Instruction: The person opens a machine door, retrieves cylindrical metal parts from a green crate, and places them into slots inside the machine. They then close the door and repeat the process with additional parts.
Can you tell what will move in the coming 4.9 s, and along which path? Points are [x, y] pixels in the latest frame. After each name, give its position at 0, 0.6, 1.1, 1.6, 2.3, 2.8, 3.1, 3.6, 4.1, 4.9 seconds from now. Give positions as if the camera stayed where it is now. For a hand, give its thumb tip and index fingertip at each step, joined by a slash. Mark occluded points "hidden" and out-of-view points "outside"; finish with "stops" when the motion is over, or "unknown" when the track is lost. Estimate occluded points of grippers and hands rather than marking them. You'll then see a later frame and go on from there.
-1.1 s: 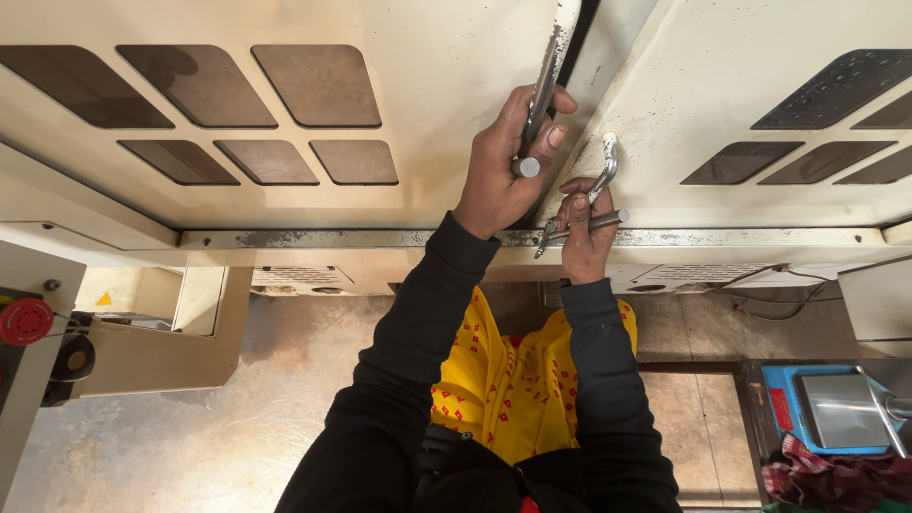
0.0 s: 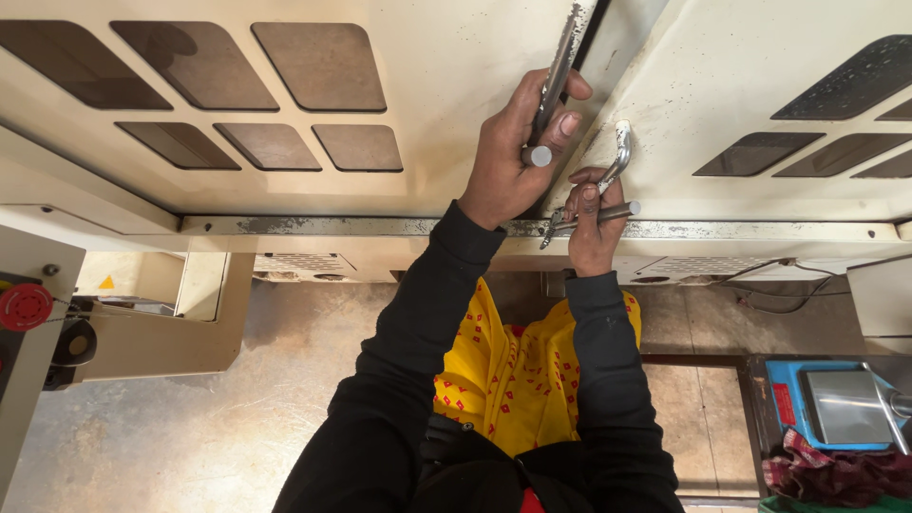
cream sliding machine door with windows: [311, 111] [310, 112] [307, 113] [306, 108] [309, 107] [309, 107] [308, 106] [279, 103] [206, 90] [53, 110]
cylindrical steel rod: [544, 134] [540, 138] [530, 141] [512, 147] [504, 153] [502, 155] [497, 154] [445, 150] [217, 148] [70, 189]
left hand: [578, 116]/[580, 84] [578, 119]/[579, 88] [570, 120]/[571, 89] [554, 118]/[551, 94] [549, 122]/[550, 99] [549, 125]/[547, 101] [545, 128]/[543, 103] [489, 130]/[490, 107] [258, 103]/[265, 108] [91, 150]/[22, 133]
right hand: [591, 187]/[578, 179] [590, 189]/[577, 181] [589, 190]/[575, 182] [583, 193]/[570, 185] [589, 200]/[568, 188] [588, 202]/[567, 190] [587, 200]/[566, 190] [586, 199]/[566, 190] [577, 196]/[559, 189] [589, 205]/[572, 200]

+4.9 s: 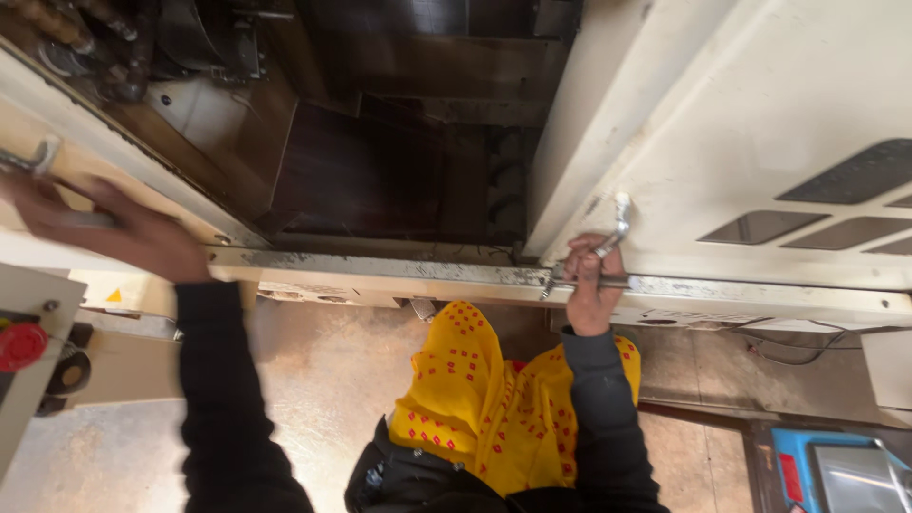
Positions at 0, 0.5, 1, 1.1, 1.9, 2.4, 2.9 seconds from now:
cream sliding machine door with windows: [64, 164] [53, 144] [53, 144] [53, 144] hidden hidden hidden
cylindrical steel rod: [83, 218] [268, 32] [405, 165] [449, 227] [661, 435] [639, 358] [583, 275]
cylindrical steel rod: [597, 281] [624, 298] [624, 297] [612, 293] outside outside outside
left hand: [106, 182]/[42, 164] [291, 19]/[290, 19] [420, 162]/[438, 148] [443, 228]/[471, 208] [653, 442]/[694, 448] [651, 363]/[665, 362] [603, 281]/[606, 280]
right hand: [593, 255]/[576, 247] [615, 273]/[600, 267] [605, 272]/[609, 262] [597, 266]/[589, 249] outside outside outside

